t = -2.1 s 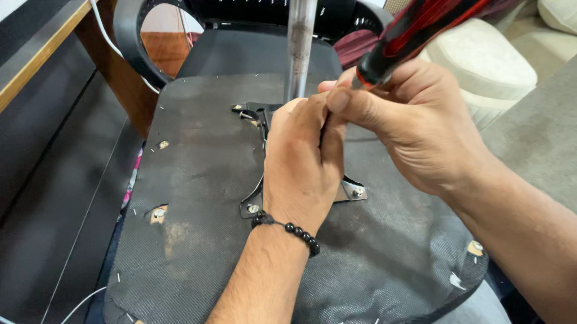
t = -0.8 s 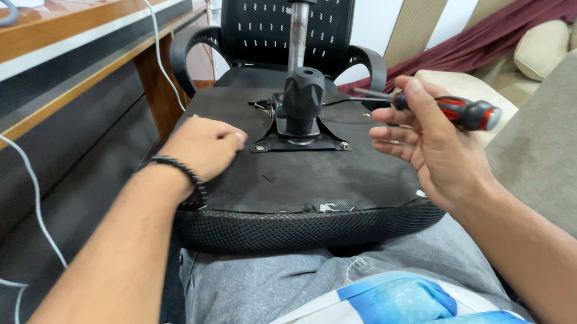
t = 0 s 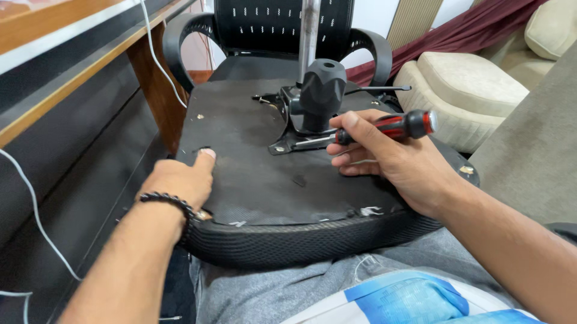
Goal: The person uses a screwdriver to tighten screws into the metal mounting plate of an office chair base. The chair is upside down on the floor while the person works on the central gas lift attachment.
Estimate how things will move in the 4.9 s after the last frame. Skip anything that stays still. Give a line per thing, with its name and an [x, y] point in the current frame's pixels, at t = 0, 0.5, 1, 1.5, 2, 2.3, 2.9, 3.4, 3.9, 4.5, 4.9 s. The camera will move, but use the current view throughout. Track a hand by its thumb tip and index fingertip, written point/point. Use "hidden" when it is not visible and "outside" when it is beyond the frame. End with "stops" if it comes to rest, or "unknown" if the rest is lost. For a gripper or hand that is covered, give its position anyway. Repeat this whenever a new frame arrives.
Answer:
red and black screwdriver: [374, 130] [370, 129] [344, 119] [342, 117] [337, 114] [342, 111] [331, 124] [340, 121] [335, 119] [343, 144] [344, 142]
black office chair seat with gas lift: [317, 157] [321, 180] stops
left hand: [209, 154]/[186, 183] [280, 164]/[273, 156] [309, 150]/[308, 151] [312, 156]/[315, 159] [318, 165]/[316, 161] [320, 163]/[317, 162] [314, 171]/[305, 171] [313, 174]/[301, 173] [310, 172]/[300, 168] [314, 178]/[306, 170] [313, 173]/[308, 168]
right hand: [354, 117]/[335, 126] [348, 112]/[332, 128] [319, 142]/[313, 128] [318, 139]/[314, 127] [319, 140]/[327, 147] [326, 145]/[318, 146] [311, 154]/[322, 143] [321, 154]/[319, 152] [321, 151]/[311, 141] [389, 38]/[387, 119] [403, 36]/[352, 96]

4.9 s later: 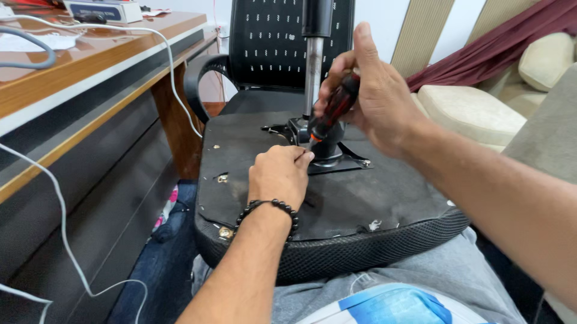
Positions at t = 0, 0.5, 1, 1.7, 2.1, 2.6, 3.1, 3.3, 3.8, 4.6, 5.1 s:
red and black screwdriver: [333, 112] [320, 106] [315, 98] [320, 107] [320, 100] [325, 107] [302, 104] [303, 108] [297, 112] [317, 114] [313, 117]
left hand: [311, 152]/[307, 152] [309, 152]/[301, 149] [306, 157]/[298, 151] [305, 154]/[298, 151] [303, 155]/[298, 153] [299, 154]/[294, 157] [295, 153]/[293, 154] [297, 155]/[294, 155] [299, 154]/[293, 158] [300, 148]/[302, 158] [296, 156]/[296, 160]
right hand: [366, 28]/[337, 78] [317, 66]/[334, 52] [303, 99]/[333, 46] [320, 69]/[339, 50] [339, 61]/[331, 45] [353, 62]/[342, 49] [320, 53]/[303, 62] [326, 46]/[302, 54] [295, 81]/[301, 57] [327, 76]/[343, 58] [316, 86]/[345, 58]

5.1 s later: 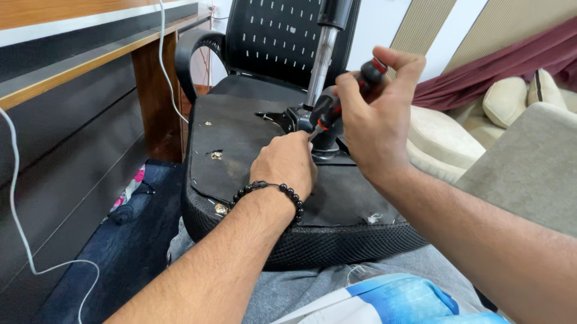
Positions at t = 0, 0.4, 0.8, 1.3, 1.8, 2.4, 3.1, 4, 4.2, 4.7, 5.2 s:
red and black screwdriver: [335, 108] [329, 88] [328, 84] [329, 89] [327, 90] [325, 89] [329, 88] [311, 88] [311, 87] [318, 86] [325, 90]
left hand: [308, 146]/[305, 151] [309, 138]/[303, 142] [309, 136]/[305, 136] [312, 136]/[305, 136] [313, 139]/[301, 142] [309, 135]/[304, 144] [310, 140]/[301, 147] [303, 137]/[298, 146] [307, 136]/[301, 147] [304, 135]/[294, 152] [308, 142]/[299, 150]
right hand: [346, 77]/[377, 55] [332, 69]/[351, 34] [318, 50]/[342, 12] [310, 115]/[328, 93] [311, 123]/[311, 128] [307, 126]/[298, 126] [311, 127]/[298, 129] [301, 130]/[296, 133] [307, 128]/[291, 125] [303, 129]/[296, 126] [304, 129]/[305, 132]

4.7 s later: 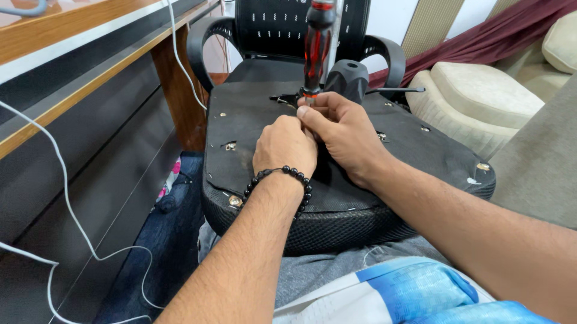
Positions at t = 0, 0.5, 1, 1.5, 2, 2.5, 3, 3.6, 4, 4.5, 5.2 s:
red and black screwdriver: [315, 63] [324, 66] [322, 67] [326, 70] [333, 68] [325, 67] [327, 68] [323, 68] [332, 77] [323, 68] [336, 71]
left hand: [307, 117]/[300, 135] [312, 123]/[305, 133] [314, 129]/[302, 139] [314, 125]/[306, 134] [315, 127]/[309, 134] [312, 127]/[308, 136] [317, 125]/[309, 137] [314, 128]/[304, 138] [313, 137]/[306, 141] [313, 128]/[304, 140] [314, 133]/[308, 133]
right hand: [303, 111]/[298, 108] [306, 111]/[309, 113] [302, 113]/[311, 118] [308, 115]/[300, 108] [311, 113]/[306, 113] [308, 114]/[302, 109] [312, 115]/[298, 114] [306, 115]/[305, 118] [308, 120]/[300, 118] [309, 116]/[301, 116] [313, 116]/[314, 117]

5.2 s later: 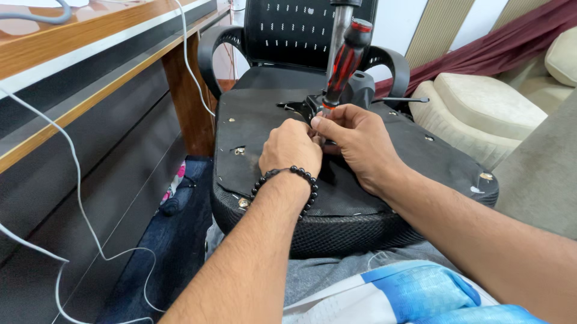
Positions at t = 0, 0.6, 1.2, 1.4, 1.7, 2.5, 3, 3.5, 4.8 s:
red and black screwdriver: [341, 77] [329, 73] [342, 78] [338, 78] [319, 80] [345, 80] [334, 76] [343, 79] [339, 78]
right hand: [317, 121]/[318, 122] [311, 114]/[301, 120] [315, 117]/[311, 115] [313, 118]/[319, 118] [308, 121]/[306, 126] [325, 114]/[312, 119] [318, 116]/[311, 118] [318, 117]/[310, 115] [317, 122]/[305, 121]

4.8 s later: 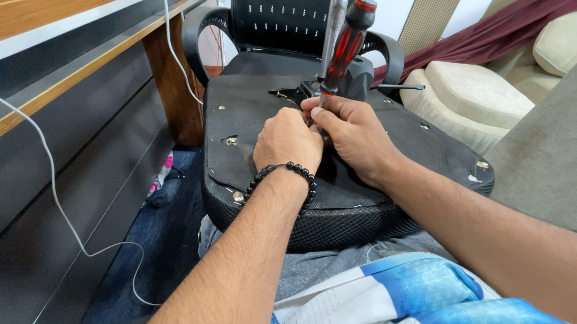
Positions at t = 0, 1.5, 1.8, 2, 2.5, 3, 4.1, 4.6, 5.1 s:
red and black screwdriver: [338, 65] [341, 67] [337, 66] [341, 65] [347, 71] [326, 63] [333, 60] [326, 64] [329, 66]

